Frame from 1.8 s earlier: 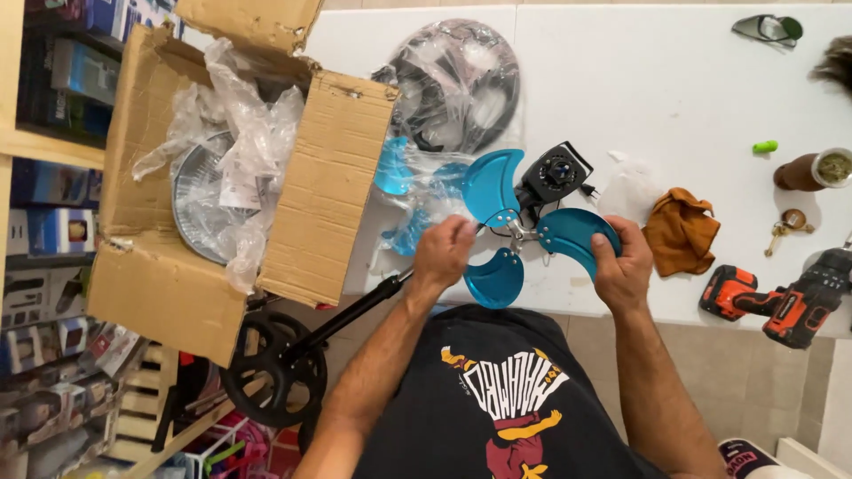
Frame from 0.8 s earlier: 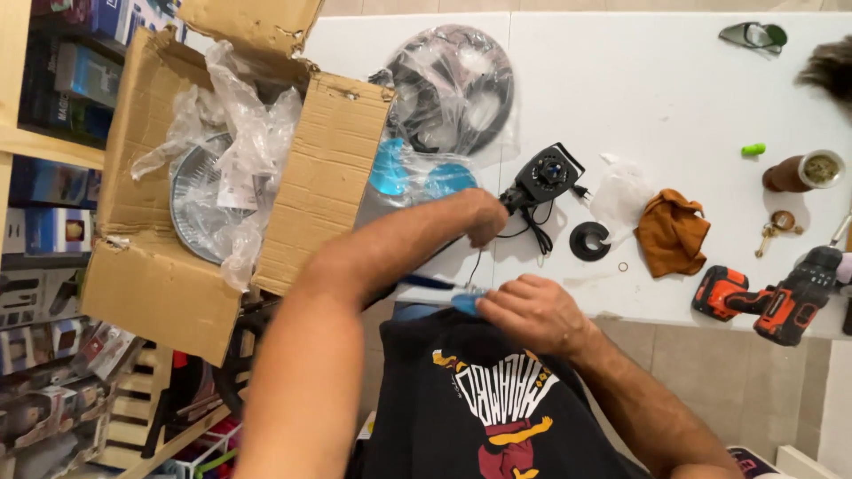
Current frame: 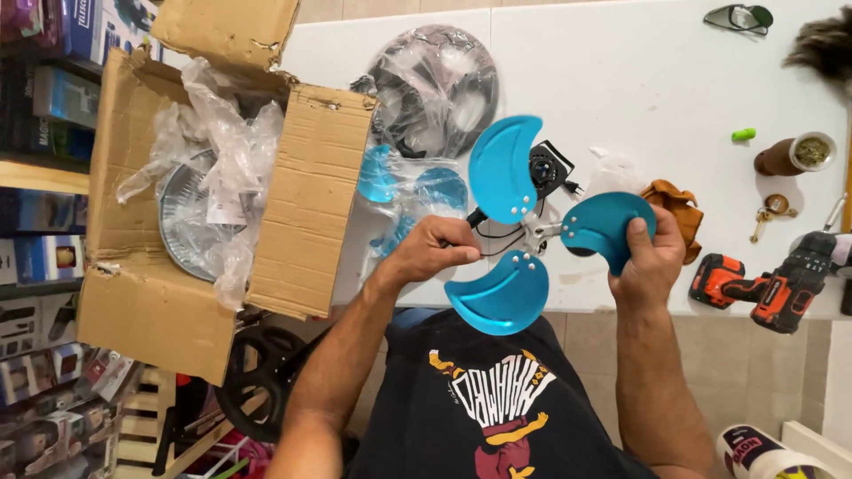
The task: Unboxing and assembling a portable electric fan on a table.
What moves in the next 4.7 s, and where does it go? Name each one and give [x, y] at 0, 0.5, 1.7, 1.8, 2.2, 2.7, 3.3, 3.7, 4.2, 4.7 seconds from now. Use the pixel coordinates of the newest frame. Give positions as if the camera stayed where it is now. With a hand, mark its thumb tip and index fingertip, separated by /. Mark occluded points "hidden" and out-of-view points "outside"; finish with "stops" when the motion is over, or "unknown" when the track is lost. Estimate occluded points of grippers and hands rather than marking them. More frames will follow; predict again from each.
blue three-blade fan propeller: [537, 233] [660, 182] [590, 107] stops
white wire fan grille with rim clips: [213, 213] [213, 213] [213, 213] [213, 213] [213, 213] [213, 213] [213, 213] [213, 213] [254, 202] [236, 204]
thin black twist tie: [495, 237] hidden [446, 249] [458, 240] [449, 193] [449, 150] hidden hidden hidden hidden
left hand: [485, 256]/[478, 260] [443, 228]/[435, 242] [434, 266]/[438, 266] [448, 252]/[451, 251] [436, 206]/[441, 203] [416, 219]/[416, 220] [424, 222]/[405, 174] [212, 226]/[214, 220] [194, 209]/[172, 209] [161, 215]/[164, 214]
right hand: [637, 215]/[642, 208] [719, 213]/[730, 207] [589, 163]/[606, 150] [505, 206]/[500, 192] [450, 208]/[438, 192] [458, 120]/[448, 128] [437, 166]/[436, 169] [426, 211]/[432, 201] [317, 242]/[319, 236] [253, 202]/[240, 198]

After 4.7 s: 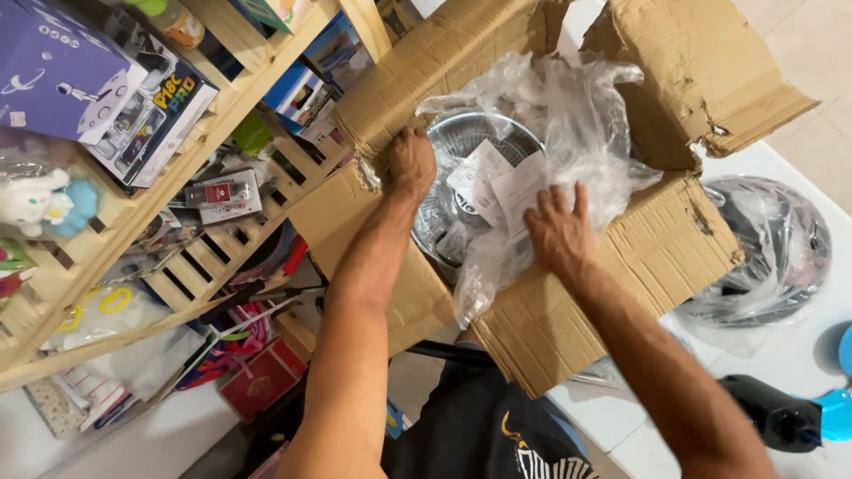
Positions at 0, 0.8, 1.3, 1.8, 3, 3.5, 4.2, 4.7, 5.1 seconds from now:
white wire fan grille with rim clips: [479, 184] [490, 143] [526, 125] [421, 49] [842, 469] outside outside outside outside
crumpled clear plastic wrapping: [575, 153] [609, 151] [609, 153] [601, 148] stops
white paper instruction sheet: [503, 186] [556, 178] [582, 175] [508, 223] stops
left hand: [419, 144]/[419, 142] [431, 117]/[425, 88] [429, 103]/[444, 90] [307, 44]/[308, 23] [739, 443]/[739, 376] outside outside outside/[685, 455] [526, 306]/[522, 284]
right hand: [542, 238]/[531, 220] [553, 236]/[566, 210] [488, 134]/[526, 85] [517, 263]/[510, 225] outside/[767, 470] outside [833, 476]/[819, 465] outside [687, 416]/[691, 408]

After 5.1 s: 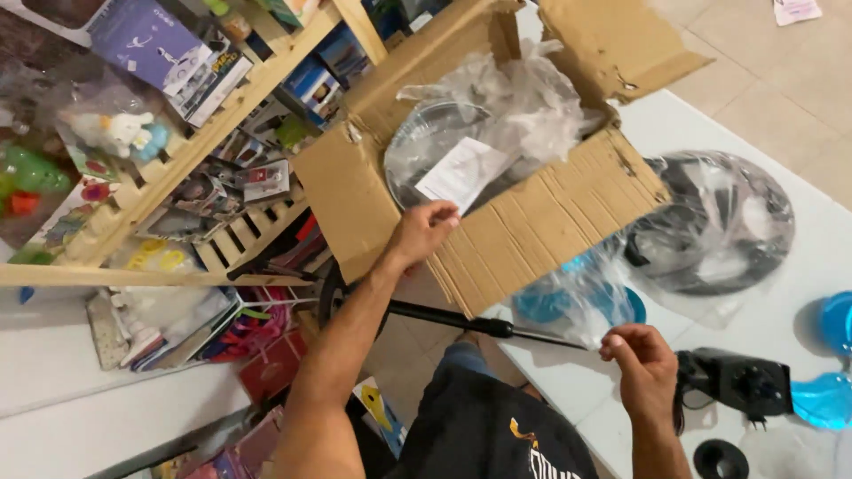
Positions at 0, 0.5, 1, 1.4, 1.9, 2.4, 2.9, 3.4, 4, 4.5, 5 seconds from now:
white wire fan grille: [439, 157] [439, 157] [444, 157] [442, 156] [443, 151] [421, 37] outside [634, 327] [763, 447] [742, 253] [723, 245]
white paper instruction sheet: [459, 174] [482, 192] [491, 191] [490, 196] [487, 195] [477, 185] [467, 180] stops
left hand: [456, 222]/[456, 208] [466, 187]/[463, 180] [411, 143]/[411, 147] [443, 109]/[444, 107] [442, 98]/[443, 97] [404, 7]/[388, 16] outside/[295, 1] [525, 266]/[531, 256] [634, 381]/[639, 358] [657, 273]/[645, 258] [648, 265]/[635, 256]
right hand: [611, 338]/[615, 331] [450, 196]/[457, 181] [458, 219]/[473, 206] [462, 216]/[474, 203] [466, 208]/[473, 198] [461, 209]/[474, 206] [482, 204]/[482, 199] [642, 424]/[659, 388] outside outside outside

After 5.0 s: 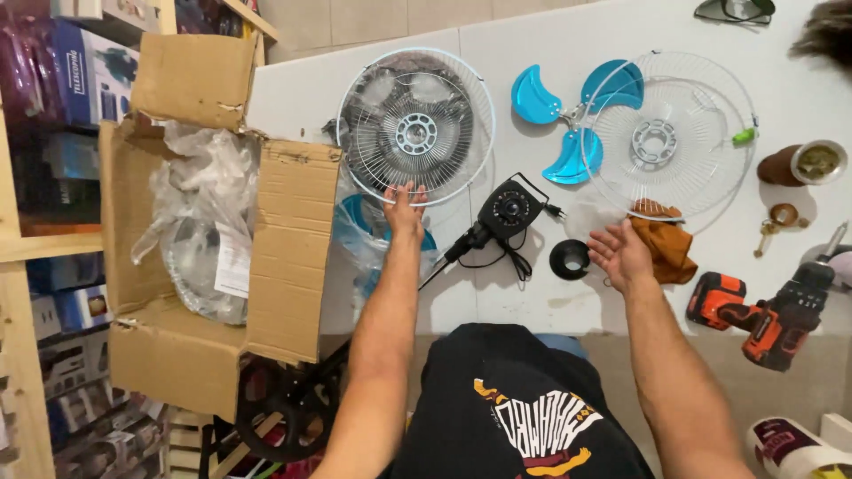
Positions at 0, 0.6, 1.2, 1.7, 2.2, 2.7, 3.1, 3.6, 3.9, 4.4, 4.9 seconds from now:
white wire fan grille with rim clips: [654, 142] [657, 142] [602, 153] [406, 203] [389, 234] [389, 236] [376, 237] stops
left hand: [399, 187]/[393, 186] [418, 217]/[385, 212] [489, 233]/[485, 196] [362, 269]/[347, 242] [344, 293]/[332, 267] [345, 288]/[332, 263] [335, 293]/[322, 267] [335, 288]/[323, 261] stops
right hand: [628, 219]/[610, 229] [653, 199]/[653, 211] [619, 252]/[618, 247] [502, 210]/[528, 196] [515, 215]/[504, 195] [514, 216]/[506, 199] [502, 219]/[508, 187] [497, 214]/[516, 197] [502, 215]/[495, 212] [504, 217]/[521, 195] [491, 209]/[513, 198]

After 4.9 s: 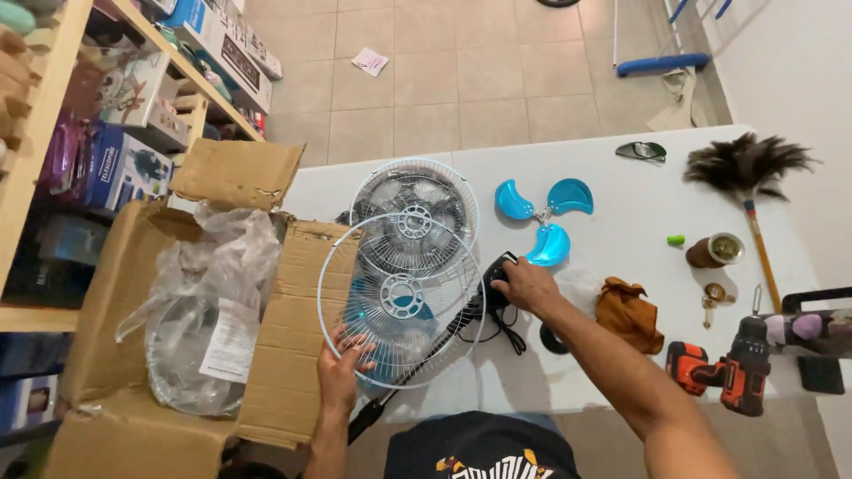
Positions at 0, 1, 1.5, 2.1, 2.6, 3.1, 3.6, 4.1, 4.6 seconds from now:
white wire fan grille with rim clips: [401, 295] [404, 293] [414, 290] [412, 286] [413, 286] [468, 280] [502, 271] [504, 299] [513, 285]
left hand: [357, 344]/[346, 325] [359, 344]/[345, 322] [367, 343]/[355, 319] [364, 339]/[352, 316] [364, 342]/[352, 319] [401, 302]/[402, 279] [459, 337]/[440, 293] [450, 251]/[456, 240] [451, 265]/[451, 242]
right hand: [492, 282]/[509, 274] [498, 281]/[511, 275] [497, 287]/[494, 279] [496, 288]/[490, 286] [527, 274]/[515, 254] [559, 272]/[564, 274] [568, 310]/[568, 306] [588, 299]/[578, 296] [577, 318]/[565, 324]

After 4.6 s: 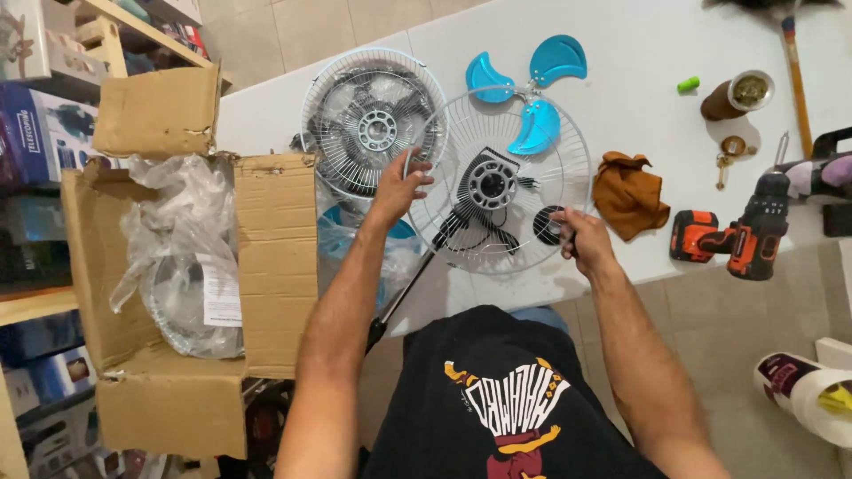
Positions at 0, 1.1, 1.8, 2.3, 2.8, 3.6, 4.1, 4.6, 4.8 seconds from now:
left hand: [418, 174]/[415, 146] [413, 143]/[416, 130] [419, 150]/[406, 125] [472, 212]/[472, 195] [465, 209]/[476, 189] [480, 211]/[481, 166] [480, 213]/[479, 168] [479, 220]/[478, 171] [478, 219]/[477, 170]
right hand: [568, 207]/[555, 214] [560, 211]/[546, 223] [559, 214]/[549, 225] [556, 218]/[550, 229] [552, 222]/[556, 242] [558, 218]/[551, 230] [557, 217]/[552, 227] [556, 218]/[556, 234] [560, 218]/[560, 232]

